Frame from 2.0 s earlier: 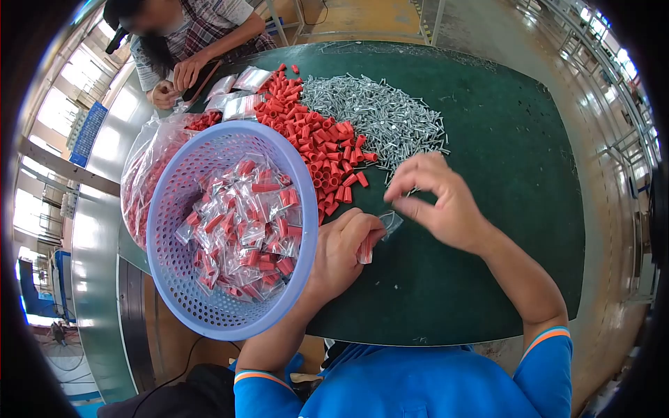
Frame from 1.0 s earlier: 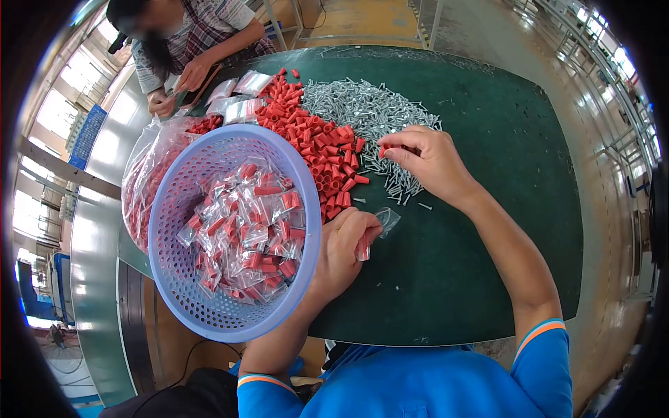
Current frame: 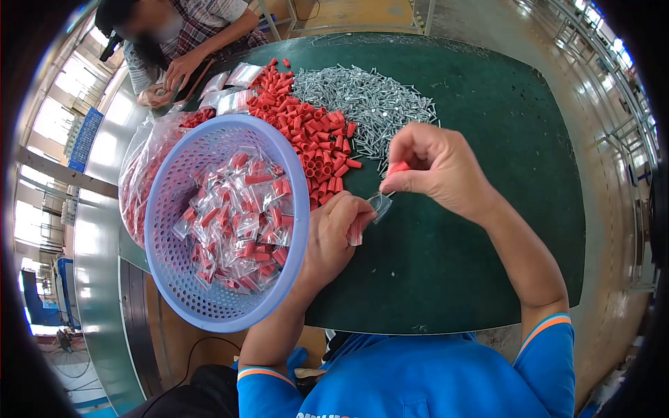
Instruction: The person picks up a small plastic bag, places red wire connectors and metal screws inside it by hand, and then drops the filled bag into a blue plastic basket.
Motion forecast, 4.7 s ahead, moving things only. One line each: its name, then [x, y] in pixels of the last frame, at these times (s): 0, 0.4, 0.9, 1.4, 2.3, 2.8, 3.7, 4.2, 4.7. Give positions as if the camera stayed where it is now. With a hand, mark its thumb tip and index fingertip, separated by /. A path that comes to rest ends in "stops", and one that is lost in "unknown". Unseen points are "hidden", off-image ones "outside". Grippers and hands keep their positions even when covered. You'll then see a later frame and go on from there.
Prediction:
small clear zip bag: [379, 207] [378, 205] [376, 215] [380, 207] [400, 277] [372, 207] [380, 211] [398, 173] [390, 171]
stack of empty red-striped zip bags: [356, 232] [355, 233] [358, 234] [358, 236] [375, 283] [352, 233] [357, 231] [379, 202] [342, 181]
red wire connector: [398, 168] [376, 178] [377, 191] [377, 202] [373, 210] [371, 216] hidden hidden [393, 181]
red wire connector: [354, 164] [354, 164] [354, 164] [354, 164] [354, 164] [343, 168] [377, 205] [398, 170] [393, 167]
left hand: [369, 217]/[365, 211] [369, 218]/[364, 211] [365, 221]/[367, 209] [369, 221]/[367, 211] [400, 283]/[396, 270] [366, 214]/[361, 210] [364, 219]/[370, 206] [387, 172]/[387, 171] [364, 160]/[372, 171]
right hand: [382, 184]/[391, 167] [381, 182]/[358, 141] [387, 193]/[351, 138] [395, 174]/[381, 165] [413, 278]/[412, 262] [342, 164]/[338, 156] [398, 201]/[357, 177] [434, 157]/[412, 142] [414, 171]/[394, 152]

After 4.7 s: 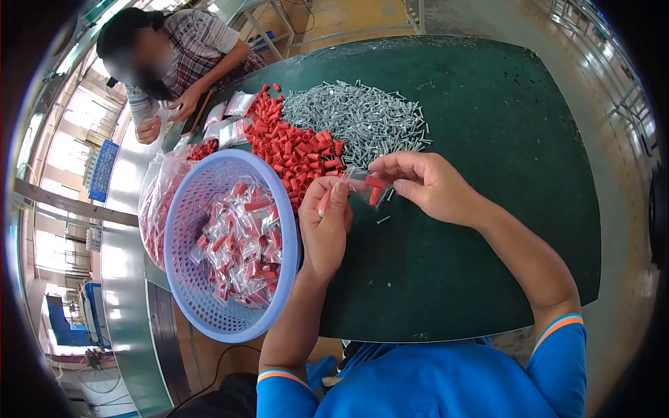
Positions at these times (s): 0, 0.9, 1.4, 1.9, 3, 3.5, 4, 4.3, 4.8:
small clear zip bag: [370, 187] [365, 187] [380, 192] [379, 193] [380, 200] [383, 208] [391, 197] [226, 209] hidden
stack of empty red-striped zip bags: [324, 203] [323, 203] [342, 209] [344, 209] [342, 213] [354, 216] [347, 208] [342, 231] [353, 217]
red wire connector: [375, 182] [359, 180] [379, 189] hidden hidden hidden hidden hidden hidden
left hand: [341, 181]/[352, 189] [339, 181]/[345, 187] [362, 192]/[365, 195] [369, 196]/[369, 193] [368, 199]/[370, 199] [373, 203]/[372, 199] [364, 199]/[364, 204] [343, 195]/[355, 194] [311, 179]/[344, 155]
right hand: [396, 183]/[373, 168] [385, 199]/[373, 164] [387, 178]/[377, 168] [382, 182]/[380, 184] [381, 189]/[380, 190] [382, 196]/[383, 197] [393, 177]/[399, 178] [251, 172]/[230, 153] [407, 413]/[375, 411]

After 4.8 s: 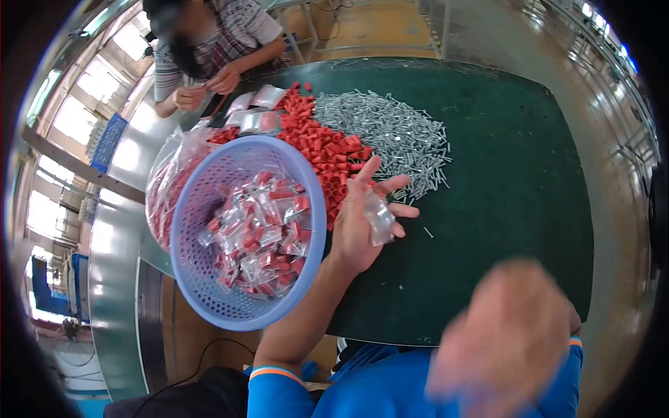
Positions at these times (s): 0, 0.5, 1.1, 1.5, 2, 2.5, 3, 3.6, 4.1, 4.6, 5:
small clear zip bag: hidden [396, 209] [397, 201] [393, 197] [396, 193] [394, 198] [401, 200] [408, 224] [413, 253] [414, 260] [412, 260]
stack of empty red-striped zip bags: [378, 217] [390, 219] [370, 224] [354, 211] [366, 213] [350, 205] [378, 221] [371, 252] [386, 273] [388, 279] [389, 279]
left hand: [346, 176]/[376, 159] [365, 182]/[387, 167] [372, 181]/[382, 180] [387, 195]/[378, 199] [390, 206]/[386, 199] [374, 189]/[371, 190] [396, 209]/[393, 204] [395, 233]/[393, 229] [397, 266]/[399, 259] [398, 275]/[397, 267] [398, 275]/[395, 267]
right hand: [461, 378]/[438, 376] [395, 189]/[400, 203] [406, 186]/[409, 189] [400, 186]/[403, 193] [399, 193]/[401, 197] [402, 203]/[406, 204] [407, 200]/[407, 206] [436, 190]/[436, 192] [411, 209]/[415, 203] [402, 210]/[395, 202] [407, 209]/[404, 201]

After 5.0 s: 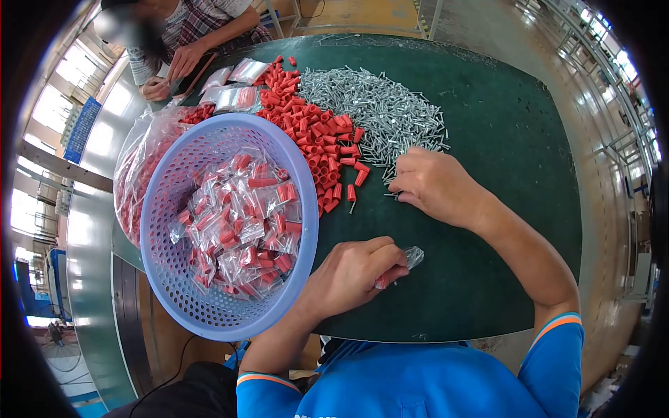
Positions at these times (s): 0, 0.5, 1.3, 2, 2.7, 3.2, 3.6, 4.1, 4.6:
small clear zip bag: [412, 257] [410, 253] [397, 238] [395, 231] [392, 224] [394, 221] [410, 245] [404, 242] [397, 234]
stack of empty red-striped zip bags: [387, 278] [383, 272] [373, 253] [366, 252] [363, 250] [353, 249] [377, 264] [376, 265] [372, 257]
red wire connector: [351, 192] [351, 192] [351, 192] [351, 192] [351, 192] [351, 192] [351, 192] [351, 192] [348, 178]
pinch of metal screws: [393, 194] hidden hidden hidden [387, 212] hidden hidden hidden hidden
left hand: [396, 272]/[393, 265] [391, 267]/[391, 259] [385, 241]/[381, 236] [384, 237]/[379, 229] [382, 234]/[383, 225] [382, 235]/[379, 226] [396, 256]/[398, 249] [394, 255]/[394, 249] [386, 248]/[385, 241]
right hand: [404, 200]/[401, 190] [397, 195]/[402, 191] [402, 225]/[413, 220] [398, 228]/[398, 218] [393, 213]/[385, 203] [421, 161]/[412, 157] [375, 177]/[366, 172] [369, 182]/[359, 177] [358, 181]/[348, 171]

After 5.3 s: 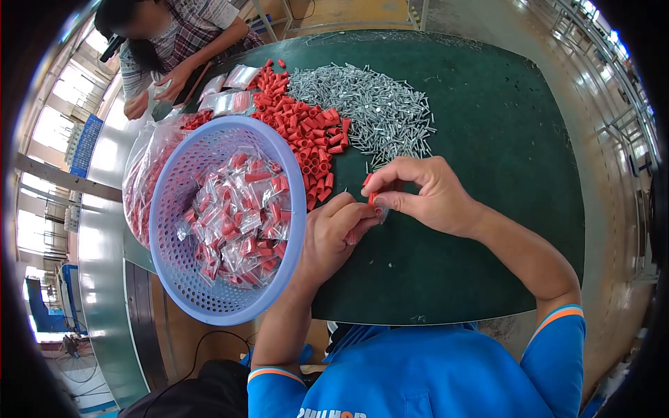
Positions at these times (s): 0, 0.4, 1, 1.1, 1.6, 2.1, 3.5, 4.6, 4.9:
small clear zip bag: [379, 211] [378, 215] [403, 209] [392, 190] [401, 173] [396, 175] [400, 198] [386, 185] [387, 184]
stack of empty red-striped zip bags: [354, 235] [354, 235] [367, 230] [375, 211] [353, 179] [346, 181] [363, 201] [354, 195] [359, 195]
red wire connector: [373, 199] [386, 206] [403, 215] [403, 209] [400, 179] [399, 182] hidden hidden hidden
red wire connector: hidden hidden [398, 200] [394, 188] [394, 166] [384, 166] hidden hidden hidden
left hand: [375, 221]/[375, 211] [376, 222]/[373, 212] [381, 202]/[382, 196] [381, 189]/[381, 185] [377, 160]/[383, 168] [368, 161]/[373, 170] [385, 191]/[386, 186] [378, 180]/[370, 179] [381, 180]/[372, 180]
right hand: [381, 202]/[372, 190] [387, 206]/[382, 202] [405, 180]/[377, 138] [421, 159]/[385, 121] [419, 153]/[399, 149] [411, 158]/[397, 156] [404, 186]/[396, 180] [397, 194]/[391, 183] [392, 199]/[386, 185]

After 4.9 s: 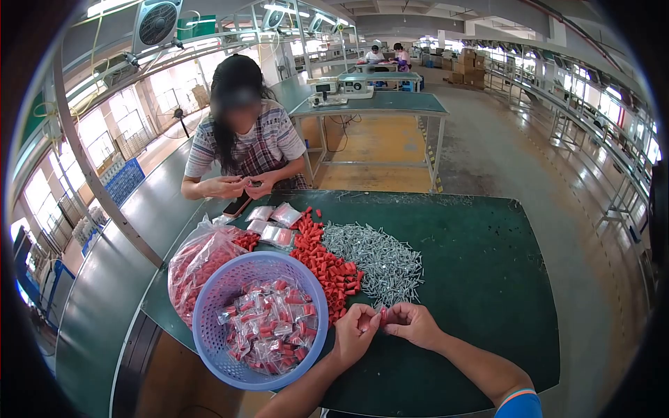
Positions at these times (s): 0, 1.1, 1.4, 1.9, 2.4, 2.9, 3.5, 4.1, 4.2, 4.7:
small clear zip bag: [383, 318] [389, 324] [388, 321] [385, 325] [385, 318] [396, 327] [389, 317] [377, 310] [377, 314] [377, 316]
stack of empty red-striped zip bags: [363, 323] [370, 326] [368, 326] [372, 332] hidden hidden hidden [358, 325] [361, 326] [351, 321]
left hand: [378, 315]/[372, 314] [390, 326]/[384, 309] [387, 325]/[390, 315] [393, 332]/[385, 329] [385, 322]/[387, 320] [393, 336]/[392, 327] [387, 325]/[387, 322] [380, 318]/[384, 315] [382, 321]/[387, 315] [372, 310]/[377, 314]
right hand: [385, 327]/[382, 319] [394, 315]/[391, 316] [397, 311]/[394, 311] [393, 317]/[390, 315] [393, 316]/[393, 313] [402, 316]/[400, 318] [398, 315]/[402, 315] [385, 303]/[386, 304] [383, 304]/[384, 306] [381, 312]/[382, 311]

